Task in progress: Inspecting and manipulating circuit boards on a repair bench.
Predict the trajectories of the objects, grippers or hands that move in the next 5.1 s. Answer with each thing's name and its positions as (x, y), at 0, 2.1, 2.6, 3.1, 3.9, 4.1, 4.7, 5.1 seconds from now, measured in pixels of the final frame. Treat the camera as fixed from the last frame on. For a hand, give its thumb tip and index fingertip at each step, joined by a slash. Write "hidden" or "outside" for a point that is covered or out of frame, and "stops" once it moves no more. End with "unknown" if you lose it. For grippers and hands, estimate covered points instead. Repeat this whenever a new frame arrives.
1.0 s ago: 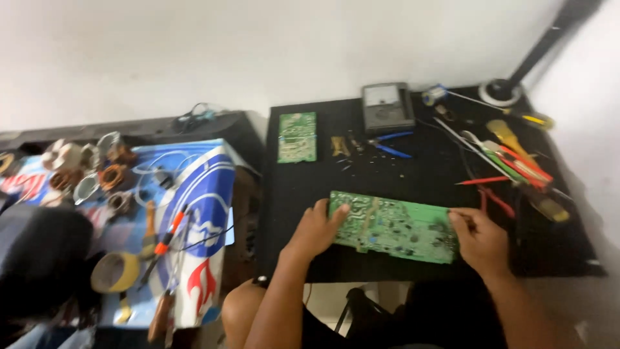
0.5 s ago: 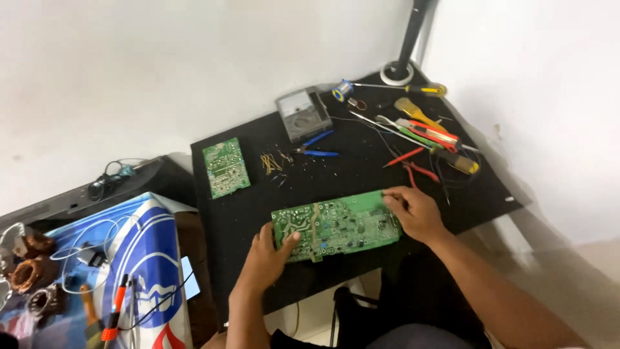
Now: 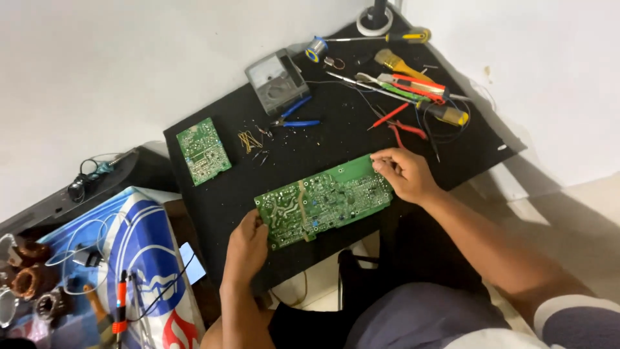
large green circuit board: (325, 202) (312, 207) (325, 202) stops
left hand: (267, 231)/(266, 217) (273, 243)/(275, 226) (272, 244)/(272, 219) (272, 242)/(264, 217) (273, 248)/(263, 217) (273, 248)/(262, 215) stops

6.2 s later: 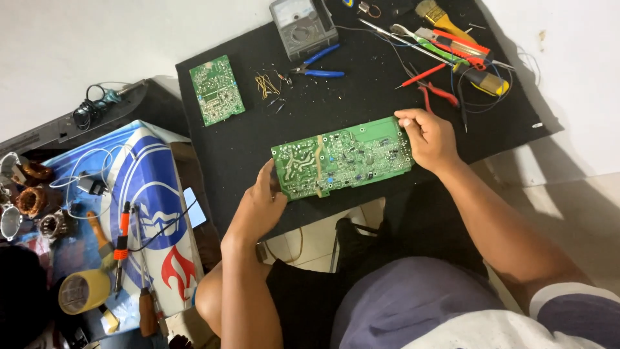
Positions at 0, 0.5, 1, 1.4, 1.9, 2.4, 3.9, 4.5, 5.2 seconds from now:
left hand: (279, 200)/(272, 163) (278, 201)/(271, 162) (277, 200)/(269, 161) (277, 199)/(269, 160) (277, 198)/(271, 162) (278, 198)/(273, 164) (281, 178)/(274, 172) (275, 173)/(274, 150) (276, 174)/(279, 151)
right hand: (405, 119)/(395, 115) (404, 121)/(396, 117) (402, 122)/(396, 118) (402, 122)/(396, 116) (398, 122)/(395, 116) (401, 124)/(399, 117) (407, 123)/(405, 116) stops

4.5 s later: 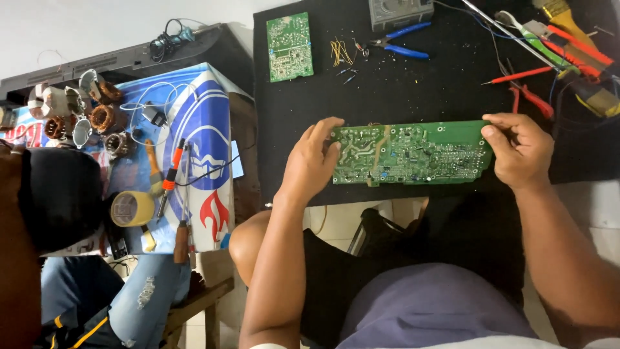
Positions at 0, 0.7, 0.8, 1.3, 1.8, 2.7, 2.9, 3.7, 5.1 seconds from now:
left hand: (334, 145)/(339, 122) (334, 147)/(342, 124) (335, 147)/(342, 123) (339, 146)/(343, 127) (338, 146)/(345, 135) (352, 146)/(346, 134) (351, 143)/(345, 134) (350, 160)/(325, 133) (279, 42)/(273, 42)
right hand: (487, 127)/(489, 117) (487, 127)/(489, 118) (487, 127)/(489, 117) (485, 124)/(487, 114) (484, 124)/(486, 114) (485, 124)/(487, 114) (483, 124)/(483, 114) (476, 133)/(481, 110) (483, 123)/(485, 112)

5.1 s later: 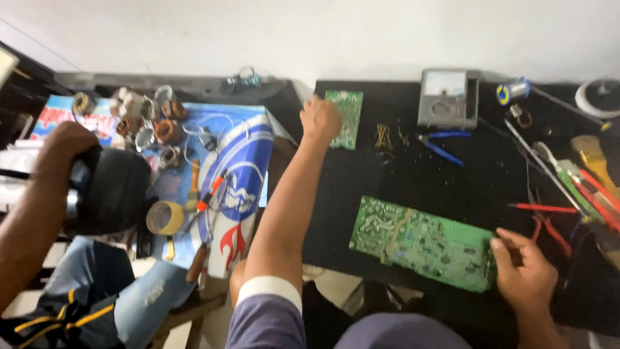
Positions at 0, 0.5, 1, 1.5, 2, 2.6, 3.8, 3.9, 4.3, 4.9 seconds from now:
small green circuit board: (341, 119) (335, 122) (322, 191) (320, 196) (321, 196) (326, 195) (318, 184) stops
left hand: (333, 114)/(327, 111) (325, 116)/(329, 124) (313, 188)/(315, 187) (308, 195)/(308, 180) (307, 189)/(305, 175) (311, 191)/(307, 178) (311, 185)/(312, 182) (307, 185)/(310, 180) (306, 184)/(305, 176) (339, 205)/(338, 201)

